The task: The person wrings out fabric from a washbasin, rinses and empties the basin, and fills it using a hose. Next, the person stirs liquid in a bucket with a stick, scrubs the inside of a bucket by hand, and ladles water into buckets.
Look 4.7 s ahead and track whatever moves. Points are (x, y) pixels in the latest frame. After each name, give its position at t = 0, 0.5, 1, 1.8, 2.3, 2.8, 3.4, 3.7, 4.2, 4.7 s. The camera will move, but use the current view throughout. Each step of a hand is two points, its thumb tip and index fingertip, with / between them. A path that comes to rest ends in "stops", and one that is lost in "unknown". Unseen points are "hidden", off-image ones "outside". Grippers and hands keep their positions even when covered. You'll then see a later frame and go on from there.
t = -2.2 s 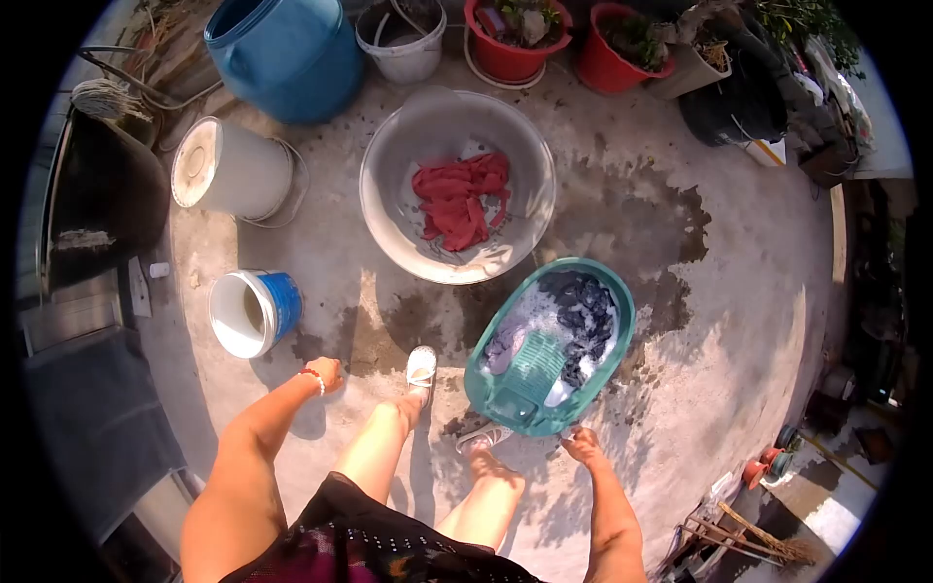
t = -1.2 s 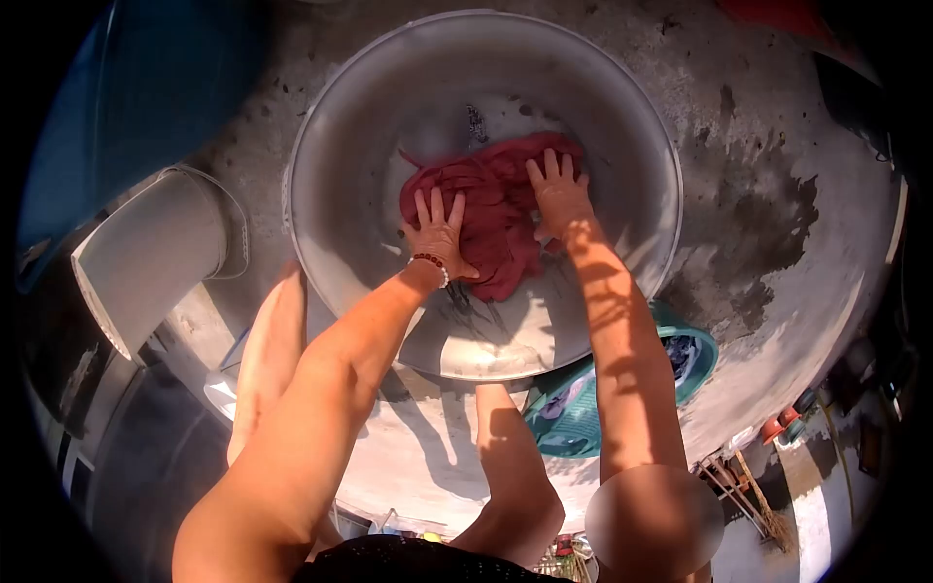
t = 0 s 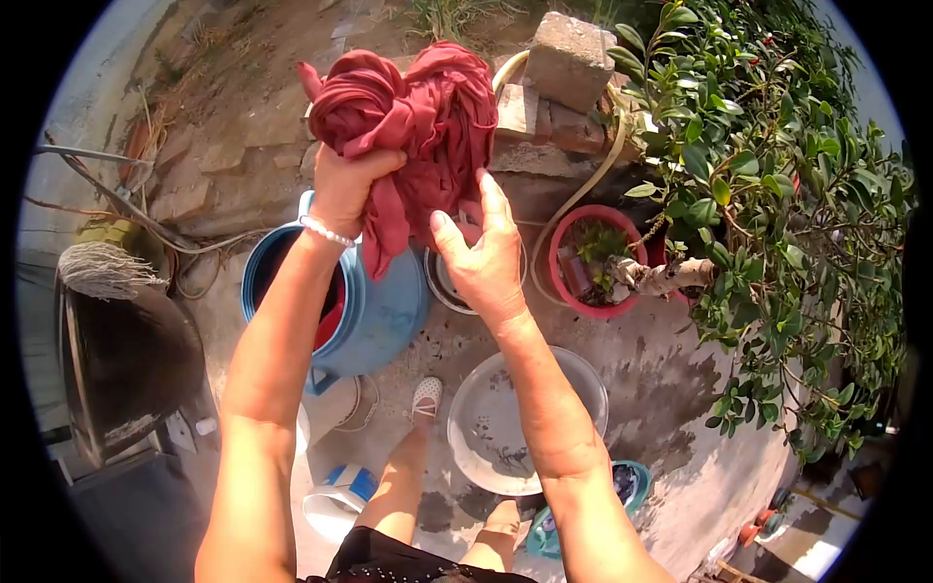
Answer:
red cloth: (408, 138) hidden hidden hidden hidden (441, 91) stops
steel wool scrubber: hidden hidden (526, 410) (526, 459) (397, 483) (331, 482) (401, 410) (467, 208) (508, 89) (430, 75)
left hand: (401, 158)/(390, 123) (469, 121)/(427, 91) (501, 324)/(498, 308) (486, 439)/(478, 441) (394, 459)/(401, 470) (332, 455)/(355, 470) (325, 464)/(325, 465) (263, 344)/(260, 343) (258, 300)/(251, 313) (251, 297)/(250, 309)
right hand: (435, 222)/(483, 178) (513, 458)/(512, 460) (520, 412)/(524, 410) (521, 462)/(523, 453) (453, 496)/(457, 479) (355, 481)/(359, 469) (446, 399)/(449, 401) (499, 208)/(507, 208) (531, 95)/(536, 106) (300, 330)/(304, 319)

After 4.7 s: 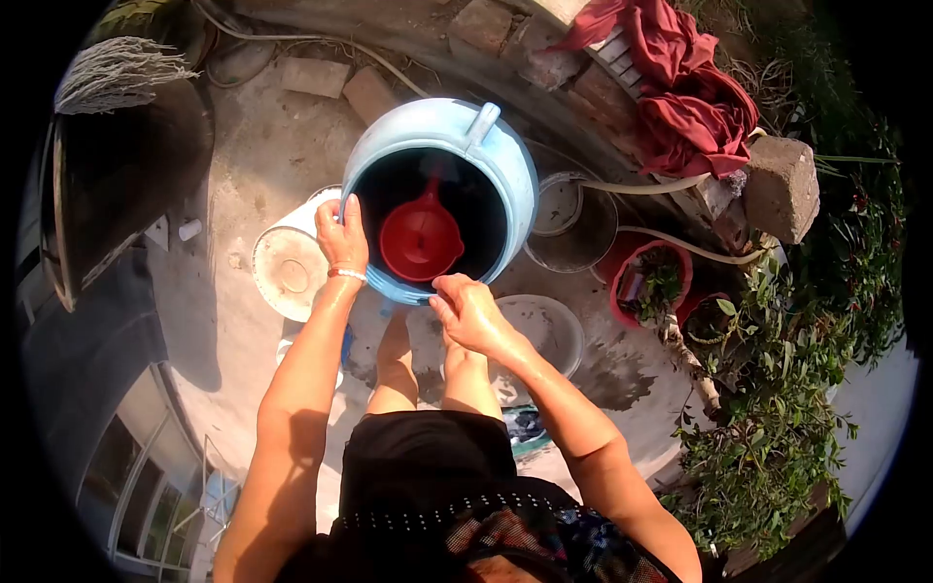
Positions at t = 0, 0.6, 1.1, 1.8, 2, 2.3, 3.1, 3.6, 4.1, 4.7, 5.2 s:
red plastic ladle: (420, 238) (425, 242) (429, 187) (406, 199) (406, 206) (415, 221) (488, 346) (505, 381) (535, 389) (425, 280) hidden
left hand: (353, 198)/(342, 207) (353, 199)/(338, 204) (353, 199)/(334, 207) (346, 197)/(340, 208) (341, 198)/(341, 208) (339, 201)/(342, 208) (334, 188)/(334, 186) (298, 143)/(306, 138) (329, 156)/(318, 154) (352, 197)/(346, 199) (409, 312)/(404, 308)
right hand: (435, 303)/(438, 284) (400, 176)/(405, 170) (393, 205)/(398, 194) (399, 196)/(414, 192) (420, 204)/(434, 204) (458, 230)/(472, 239) (499, 390)/(492, 401) (499, 396)/(494, 396) (507, 411)/(508, 411) (454, 318)/(455, 322) (462, 384)/(460, 388)

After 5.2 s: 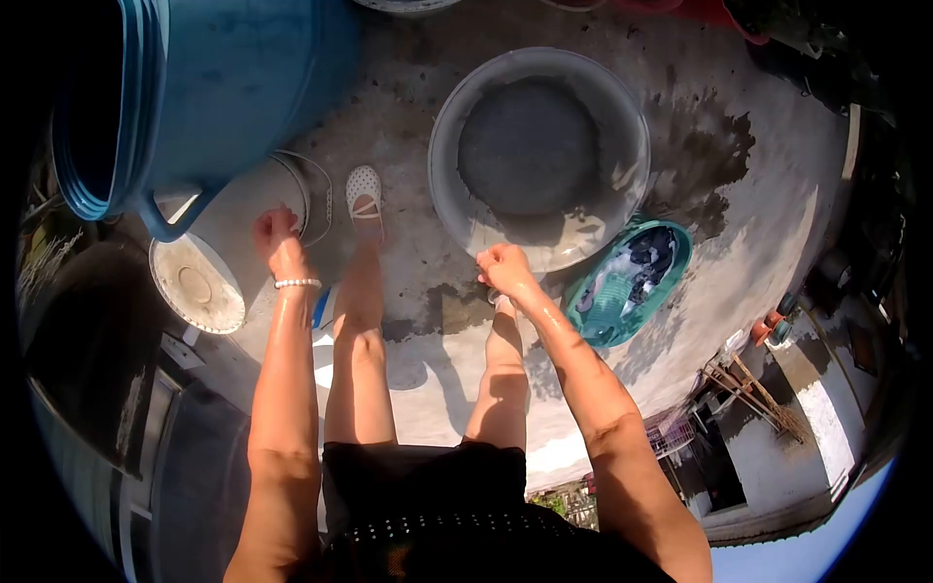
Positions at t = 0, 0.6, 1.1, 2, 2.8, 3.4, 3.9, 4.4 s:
large metal washbasin: (538, 160) (536, 151) (546, 151) (600, 167) (544, 150) (558, 203) (521, 221) (617, 200)
left hand: (272, 208)/(276, 210) (444, 163)/(429, 166) (447, 170)/(430, 164) (534, 129)/(525, 115) (491, 66)/(476, 62) (430, 149)/(419, 140) (434, 121)/(437, 87) (641, 72)/(639, 35)
right hand: (477, 252)/(482, 261) (543, 126)/(568, 121) (525, 162)/(533, 142) (514, 214)/(519, 199) (591, 207)/(594, 205) (637, 265)/(650, 253) (595, 271)/(603, 253) (666, 269)/(665, 257)

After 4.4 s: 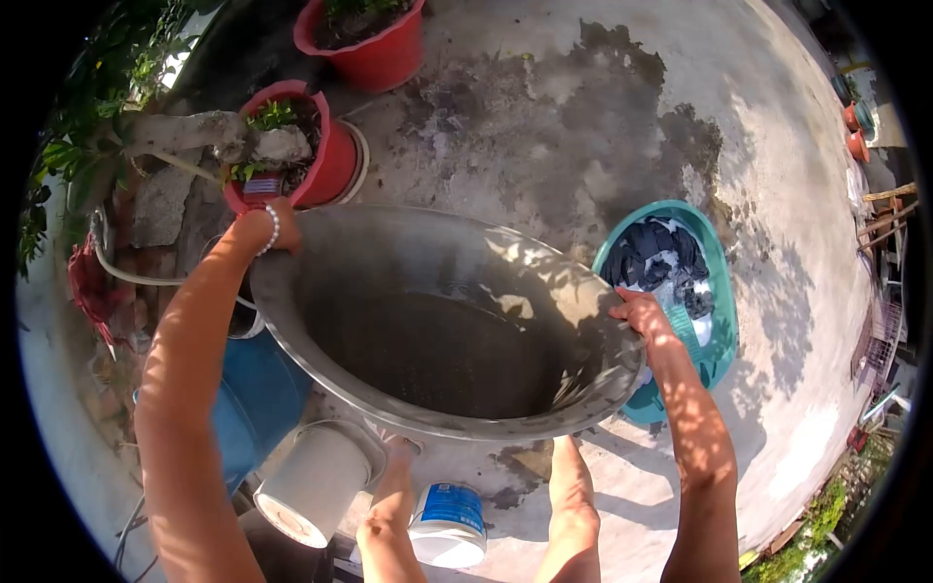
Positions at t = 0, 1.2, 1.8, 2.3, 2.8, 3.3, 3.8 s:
large metal washbasin: (445, 326) (425, 301) (428, 309) stops
cream rubber hose: (138, 278) (138, 278) (138, 278) (140, 278) (116, 251) (118, 337) (165, 322)
left hand: (295, 261)/(280, 235) (342, 354)/(315, 338) (286, 498)/(279, 493) (274, 517)/(272, 510) (143, 346)/(135, 351) (74, 346)/(84, 348) (81, 335)/(85, 347)
right hand: (608, 308)/(612, 285) (543, 318)/(551, 289) (226, 353)/(227, 340) (140, 286)/(145, 280) (62, 265)/(72, 267) (117, 358)/(130, 336) (246, 325)/(260, 326)

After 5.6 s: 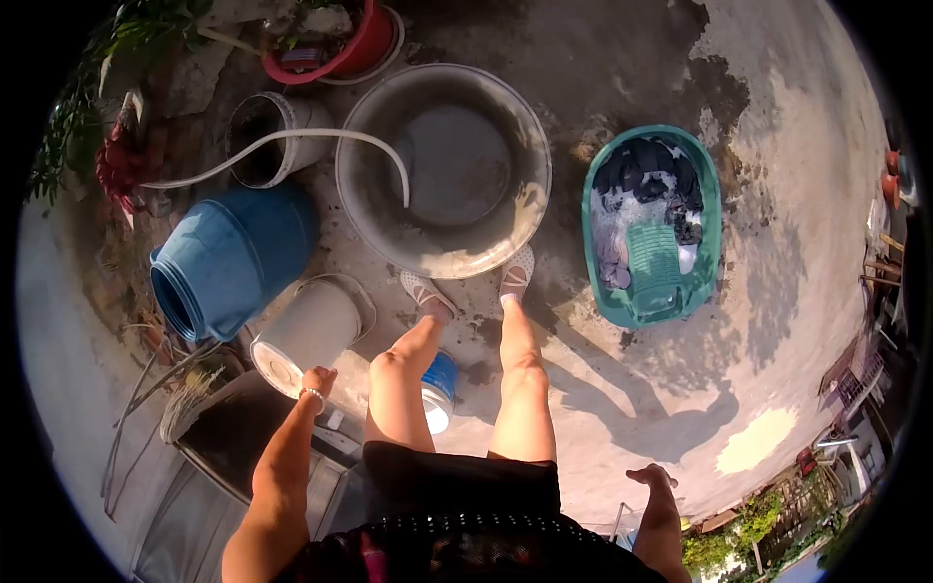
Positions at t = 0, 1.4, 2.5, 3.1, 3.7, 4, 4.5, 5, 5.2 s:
white bucket with blue label: (436, 394) (436, 394) (436, 394) (414, 405) (442, 544) (550, 576) (729, 544) (834, 472) (859, 423)
left hand: (335, 371)/(328, 374) (576, 540)/(583, 537) (530, 547)/(530, 550) (474, 536)/(477, 537) (408, 501)/(413, 488) (500, 558)/(517, 543) (693, 538)/(702, 529) (804, 472)/(807, 466) (804, 432)/(807, 437)
right hand: (640, 449)/(642, 459) (534, 511)/(543, 510) (373, 383)/(392, 375) (407, 436)/(412, 438) outside outside outside unknown

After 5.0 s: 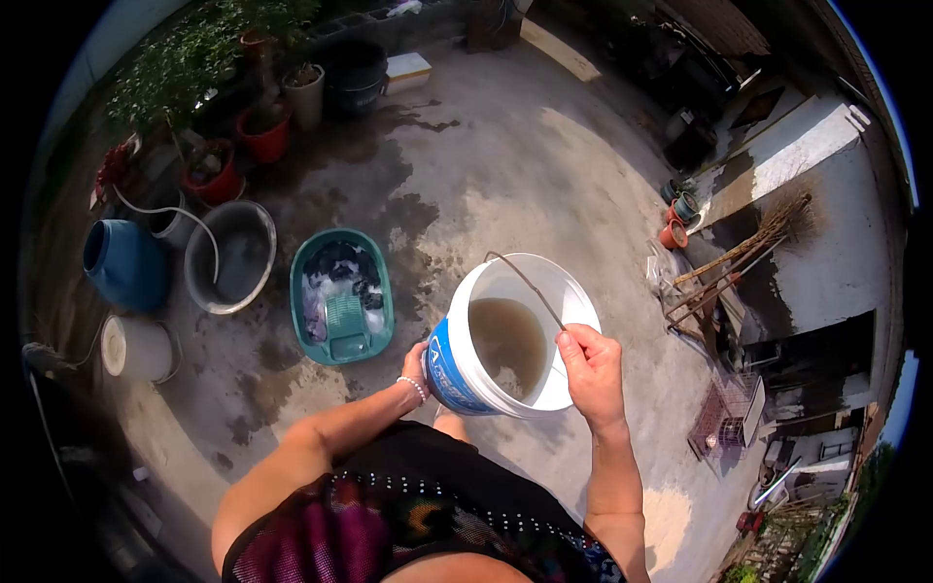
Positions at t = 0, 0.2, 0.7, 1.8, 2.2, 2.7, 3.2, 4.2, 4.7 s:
white bucket with blue label: (507, 340) (492, 281) (410, 247) (441, 72) (432, 130) (433, 168) (446, 237) (472, 141) (467, 365)
left hand: (427, 341)/(448, 348) (413, 318)/(429, 326) (377, 304)/(388, 306) (443, 103)/(447, 105) (451, 175)/(452, 173) (456, 212)/(451, 208) (469, 292)/(463, 299) (497, 137)/(490, 137) (518, 429)/(511, 436)
right hand: (561, 333)/(556, 346) (531, 252)/(532, 262) (442, 187)/(445, 193) (480, 54)/(483, 56) (518, 127)/(514, 118) (526, 169)/(522, 160) (505, 197)/(503, 195) (500, 112)/(507, 120) (489, 287)/(498, 291)

